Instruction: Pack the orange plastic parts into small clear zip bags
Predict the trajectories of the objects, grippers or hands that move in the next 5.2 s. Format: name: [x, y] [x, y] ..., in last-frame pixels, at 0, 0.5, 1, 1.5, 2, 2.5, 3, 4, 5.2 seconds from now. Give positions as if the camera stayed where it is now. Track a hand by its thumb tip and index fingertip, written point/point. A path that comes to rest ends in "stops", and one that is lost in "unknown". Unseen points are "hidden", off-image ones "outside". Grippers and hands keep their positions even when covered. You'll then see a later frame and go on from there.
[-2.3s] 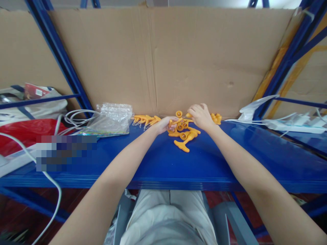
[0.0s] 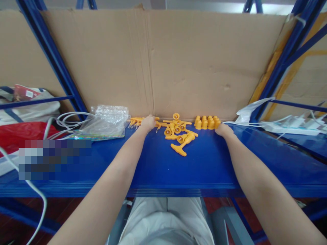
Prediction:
orange T-handle corkscrew: hidden hidden hidden [170, 118] [164, 114] [167, 124] [169, 126] [171, 126] [156, 116]
orange plastic corkscrew sleeve: [176, 116] [176, 116] [176, 116] [177, 116] [181, 117] [176, 124] [178, 125] [177, 126] [206, 124]
left hand: [154, 122]/[155, 122] [155, 123]/[155, 122] [171, 123]/[174, 117] [174, 120]/[176, 116] [175, 118]/[182, 114] [169, 127]/[168, 126] [171, 128]/[169, 128] [172, 129]/[172, 128] [158, 116]/[158, 116]

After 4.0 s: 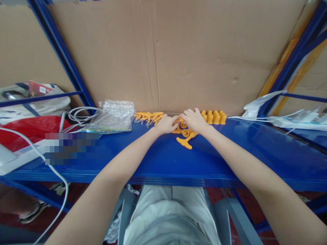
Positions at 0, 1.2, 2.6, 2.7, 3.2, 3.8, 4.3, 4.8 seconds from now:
orange T-handle corkscrew: [176, 120] [162, 110] [158, 112] [157, 112] [157, 112] [159, 113] [159, 113] hidden
orange plastic corkscrew sleeve: [182, 120] [211, 119] [206, 123] [205, 123] [203, 122] hidden hidden hidden
orange T-handle corkscrew: hidden hidden hidden hidden [181, 117] [181, 117] [187, 114] [178, 105]
orange plastic corkscrew sleeve: hidden [190, 118] [190, 118] [190, 118] [190, 118] [190, 117] [193, 118] [187, 111]
left hand: [177, 123]/[176, 122] [163, 111]/[163, 110] [161, 121]/[160, 114] [161, 120]/[160, 114] [161, 121]/[161, 114] [165, 125]/[167, 123] [165, 124]/[167, 123] [171, 118]/[178, 107]
right hand: [184, 119]/[181, 118] [209, 118]/[209, 117] [205, 118]/[206, 120] [205, 118]/[204, 121] [204, 120]/[204, 116] [191, 122]/[187, 113] [193, 121]/[192, 118] [192, 116]/[188, 112]

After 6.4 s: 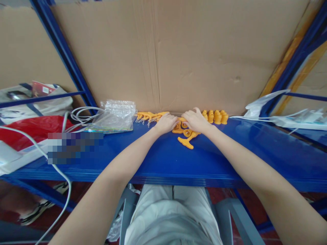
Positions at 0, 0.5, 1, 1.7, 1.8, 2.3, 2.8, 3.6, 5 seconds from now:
orange T-handle corkscrew: [177, 119] [166, 113] [162, 111] [159, 111] stops
orange plastic corkscrew sleeve: [183, 119] [207, 109] [211, 115] [211, 115] [211, 115] [205, 114] hidden hidden hidden
orange T-handle corkscrew: hidden hidden hidden hidden hidden [180, 119] [180, 119] [180, 108] [174, 116]
orange plastic corkscrew sleeve: [175, 126] [175, 126] [175, 126] [175, 126] [175, 126] [175, 126] [175, 126] [176, 114] [182, 120]
left hand: [176, 121]/[175, 122] [167, 114]/[170, 115] [162, 114]/[166, 114] [163, 119]/[163, 116] [163, 119]/[162, 116] [167, 125]/[175, 122] [174, 126]/[178, 123] [173, 113]/[177, 110] [177, 121]/[182, 121]
right hand: [184, 120]/[182, 119] [209, 109]/[208, 106] [214, 120]/[213, 117] [214, 118]/[212, 116] [214, 118]/[212, 116] [206, 110]/[205, 110] [191, 122]/[189, 122] [185, 112]/[182, 115] [179, 120]/[182, 122]

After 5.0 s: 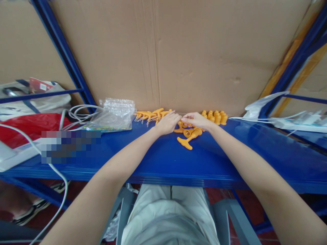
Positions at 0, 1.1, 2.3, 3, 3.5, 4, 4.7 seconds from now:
orange T-handle corkscrew: [174, 116] [176, 118] [165, 108] [162, 111] stops
orange plastic corkscrew sleeve: [181, 120] [183, 118] [220, 117] [217, 119] hidden hidden hidden
orange T-handle corkscrew: hidden hidden [179, 130] [179, 130] [179, 130] [175, 124] [168, 112]
left hand: [176, 121]/[181, 121] [178, 121]/[178, 122] [166, 114]/[169, 111] [166, 121]/[165, 114] [175, 124]/[178, 124] [177, 127]/[175, 127] [175, 118]/[179, 116]
right hand: [178, 120]/[182, 122] [184, 119]/[180, 118] [221, 120]/[220, 118] [217, 120]/[215, 118] [196, 111]/[194, 112] [185, 123]/[181, 123] [184, 118]/[182, 115]

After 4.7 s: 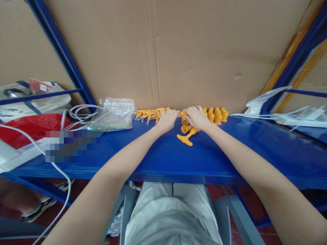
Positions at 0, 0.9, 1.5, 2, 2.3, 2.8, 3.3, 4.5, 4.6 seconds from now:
orange T-handle corkscrew: [168, 110] [177, 117] [178, 118] [178, 118] [177, 117] [170, 115] [166, 105] [162, 108] [162, 108]
orange plastic corkscrew sleeve: [182, 114] [183, 118] [184, 117] [184, 116] [190, 112] [211, 117] [228, 122] [225, 118] [225, 118]
left hand: [175, 116]/[179, 114] [178, 119]/[177, 120] [182, 118]/[180, 121] [181, 118]/[178, 122] [180, 118]/[178, 122] [172, 111]/[171, 112] [169, 110]/[172, 108] [167, 119]/[164, 112] [166, 118]/[165, 112]
right hand: [184, 116]/[182, 113] [182, 119]/[181, 118] [186, 114]/[182, 114] [184, 119]/[182, 117] [191, 112]/[187, 111] unknown

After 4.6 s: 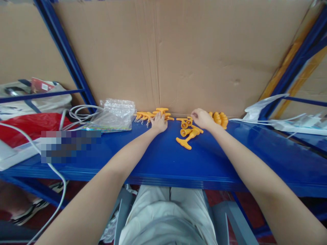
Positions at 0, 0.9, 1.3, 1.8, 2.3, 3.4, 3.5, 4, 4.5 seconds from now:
orange corkscrew with sleeve: [186, 123] [181, 125] [182, 119] [182, 118] [182, 122] [182, 121] [182, 121] [182, 120] [180, 123]
left hand: [166, 121]/[165, 114] [166, 116]/[167, 116] [170, 113]/[172, 112] [177, 120]/[180, 118] [179, 124]/[178, 125] [177, 122]/[179, 123] [178, 122]/[179, 123] stops
right hand: [192, 115]/[190, 116] [182, 126]/[184, 124] [187, 120]/[183, 117] [184, 119]/[180, 115] [183, 123]/[181, 121] [183, 122]/[181, 121] [183, 121]/[182, 120] [184, 121]/[182, 120] [184, 119]/[180, 120]

